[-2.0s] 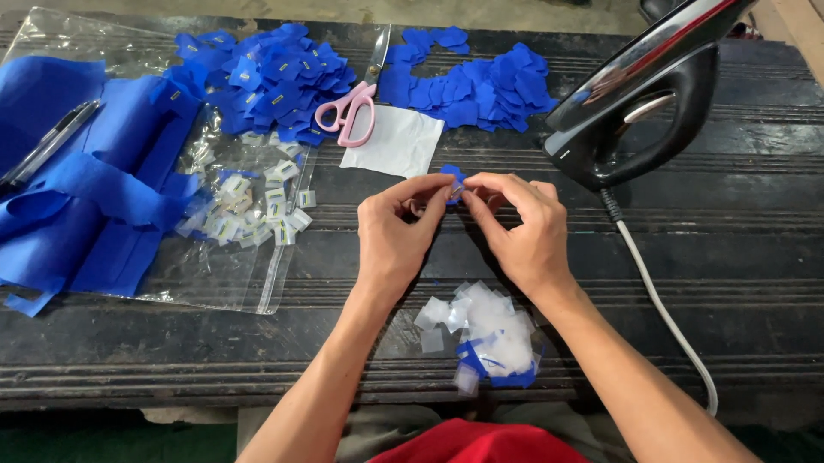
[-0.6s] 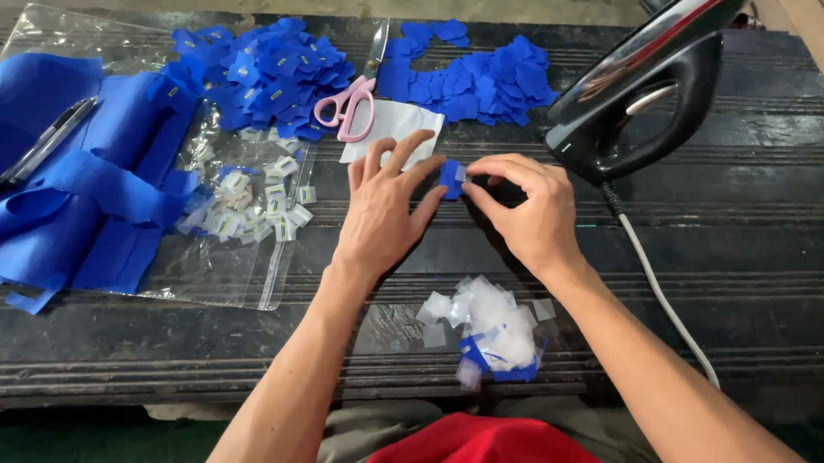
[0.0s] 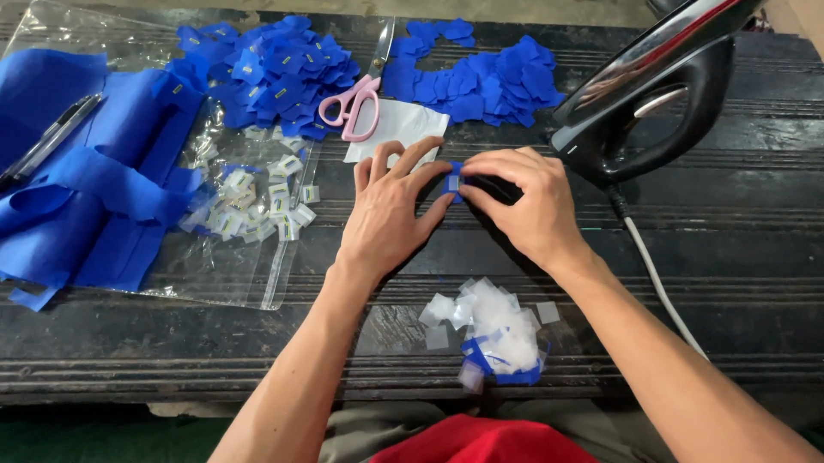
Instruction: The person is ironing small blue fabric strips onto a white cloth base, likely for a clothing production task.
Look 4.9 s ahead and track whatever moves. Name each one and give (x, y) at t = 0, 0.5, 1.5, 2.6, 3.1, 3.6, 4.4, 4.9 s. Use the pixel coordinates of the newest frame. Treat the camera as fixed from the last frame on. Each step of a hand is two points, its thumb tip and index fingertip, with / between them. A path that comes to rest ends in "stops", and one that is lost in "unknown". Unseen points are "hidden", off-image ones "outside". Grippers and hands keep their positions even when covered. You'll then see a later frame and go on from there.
white pressing cloth: (399, 130) (399, 130) (399, 130) (399, 130) (399, 130) (399, 130) (399, 130) (417, 133)
left hand: (448, 198)/(447, 171) (448, 197)/(447, 171) (447, 198)/(446, 172) (447, 200)/(446, 172) (446, 201)/(446, 172) (447, 200)/(446, 172) (408, 184)/(408, 136) (423, 162)/(423, 155)
right hand: (462, 185)/(459, 170) (455, 186)/(456, 168) (458, 186)/(458, 166) (457, 187)/(459, 160) (455, 187)/(459, 159) (456, 189)/(460, 159) (466, 183)/(469, 163) (488, 161)/(468, 138)

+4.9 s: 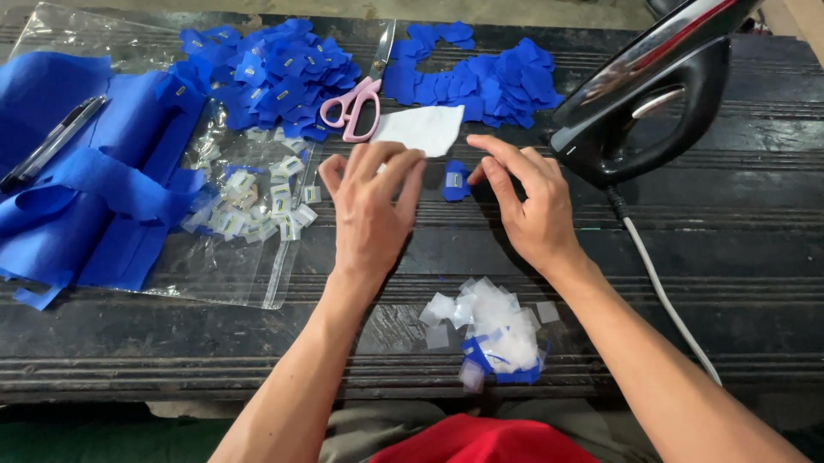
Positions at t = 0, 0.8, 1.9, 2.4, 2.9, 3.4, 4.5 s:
black and chrome clothes iron: (648, 94) (648, 94) (648, 94) (648, 94) (648, 86) (574, 113) (559, 200)
white pressing cloth: (417, 132) (454, 170) (457, 186) stops
left hand: (423, 162)/(424, 155) (412, 178)/(412, 167) (461, 211)/(441, 167) (465, 208)/(441, 166) (466, 207)/(442, 164) (468, 209)/(442, 163) (471, 216)/(442, 162)
right hand: (487, 161)/(468, 138) (509, 167)/(485, 164) (483, 195)/(487, 178) (638, 138)/(671, 179) (677, 99)/(681, 110) (586, 94)/(601, 109) (540, 187)/(574, 152)

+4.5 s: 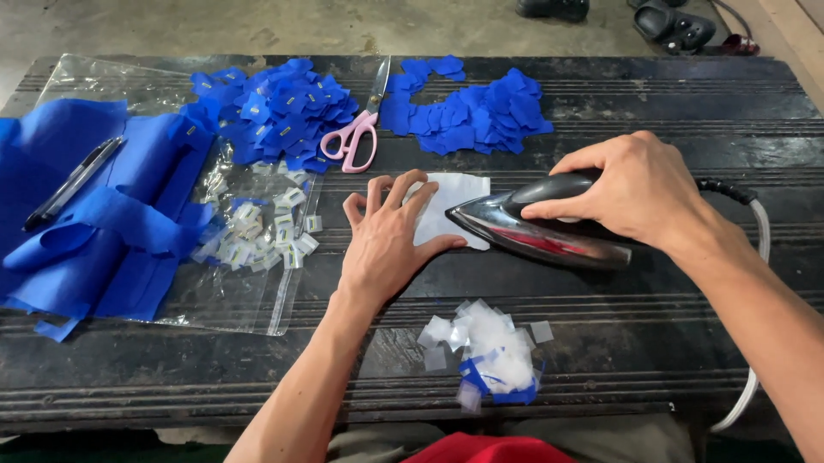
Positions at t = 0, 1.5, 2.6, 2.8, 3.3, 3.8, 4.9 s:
black and chrome clothes iron: (547, 224) (544, 213) (579, 181) (616, 120) (629, 107) stops
left hand: (464, 241)/(435, 190) (464, 240)/(435, 190) (463, 240)/(434, 193) (464, 239)/(434, 191) (464, 238)/(434, 189) (464, 236)/(434, 187) (455, 230)/(448, 218)
right hand: (528, 212)/(560, 178) (524, 203)/(556, 171) (572, 143)/(593, 140) (645, 78)/(655, 93) (659, 96)/(664, 126) (648, 124)/(682, 143) (491, 214)/(491, 206)

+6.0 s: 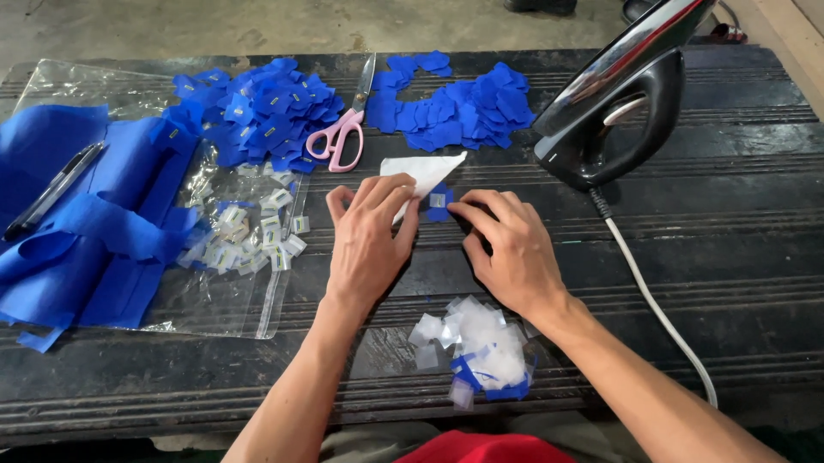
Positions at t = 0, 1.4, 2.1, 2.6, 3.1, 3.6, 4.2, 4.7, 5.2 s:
white pressing cloth: (416, 176) (392, 160) (386, 155) stops
small clear transfer label: (438, 201) (438, 201) (438, 201) (435, 208) (434, 208) (434, 210) (453, 245) (451, 282) hidden
left hand: (416, 201)/(418, 200) (405, 217)/(400, 174) (433, 223)/(429, 195) (435, 227)/(430, 197) (435, 227)/(429, 197) (435, 228)/(429, 197) (436, 229)/(430, 197) (433, 222)/(432, 203) (425, 218)/(422, 173)
right hand: (476, 227)/(453, 210) (472, 224)/(454, 212) (444, 210)/(446, 197) (441, 212)/(445, 201) (440, 211)/(443, 202) (442, 210)/(444, 202) (452, 242)/(467, 241) (458, 277)/(461, 263) (458, 215)/(454, 206)

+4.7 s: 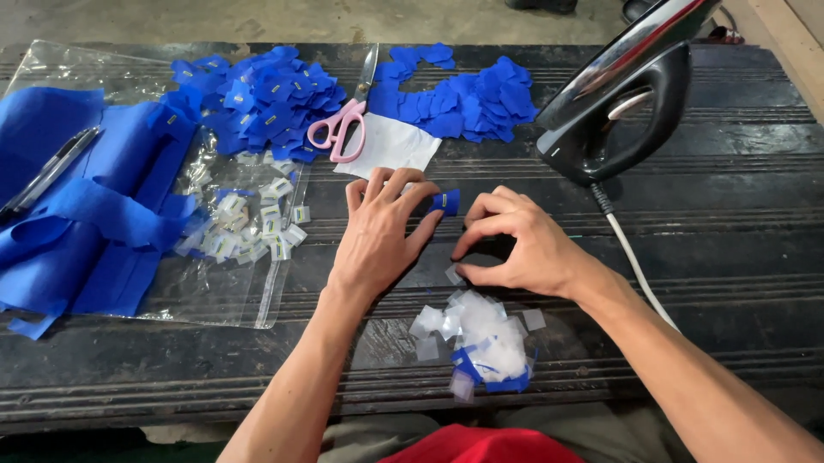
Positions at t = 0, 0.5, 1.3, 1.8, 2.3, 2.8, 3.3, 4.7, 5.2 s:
left hand: (436, 215)/(435, 195) (428, 210)/(426, 164) (433, 216)/(415, 147) (429, 212)/(428, 188) (432, 214)/(429, 198) (425, 204)/(421, 196) (426, 203)/(422, 198) (404, 165)/(402, 170) (417, 178)/(411, 185)
right hand: (461, 270)/(464, 256) (462, 207)/(457, 199) (438, 209)/(442, 170) (440, 209)/(447, 190) (439, 205)/(443, 195) (441, 201)/(443, 203) (440, 200)/(445, 203) (446, 188)/(444, 186) (449, 140)/(442, 118)

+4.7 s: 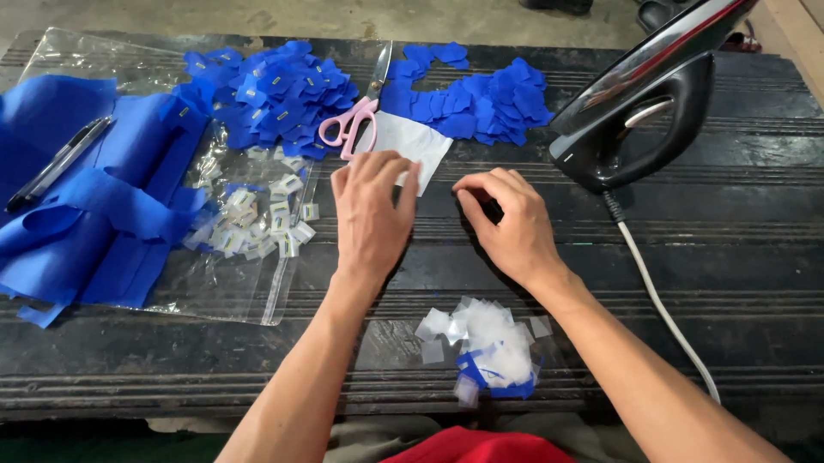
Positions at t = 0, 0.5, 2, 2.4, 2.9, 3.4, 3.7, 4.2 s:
small clear transfer label: (309, 211) (309, 211) (309, 211) (309, 211) (312, 213) (329, 214) (340, 214) (357, 215)
left hand: (417, 166)/(414, 171) (429, 180)/(423, 187) (442, 203)/(423, 184) (385, 182)/(387, 170) (331, 213)/(310, 214) (351, 217)/(352, 213) (353, 218)/(355, 199) (367, 214)/(354, 216)
right hand: (459, 191)/(456, 189) (462, 142)/(455, 119) (460, 209)/(459, 196) (457, 209)/(457, 191) (464, 206)/(461, 189) stops

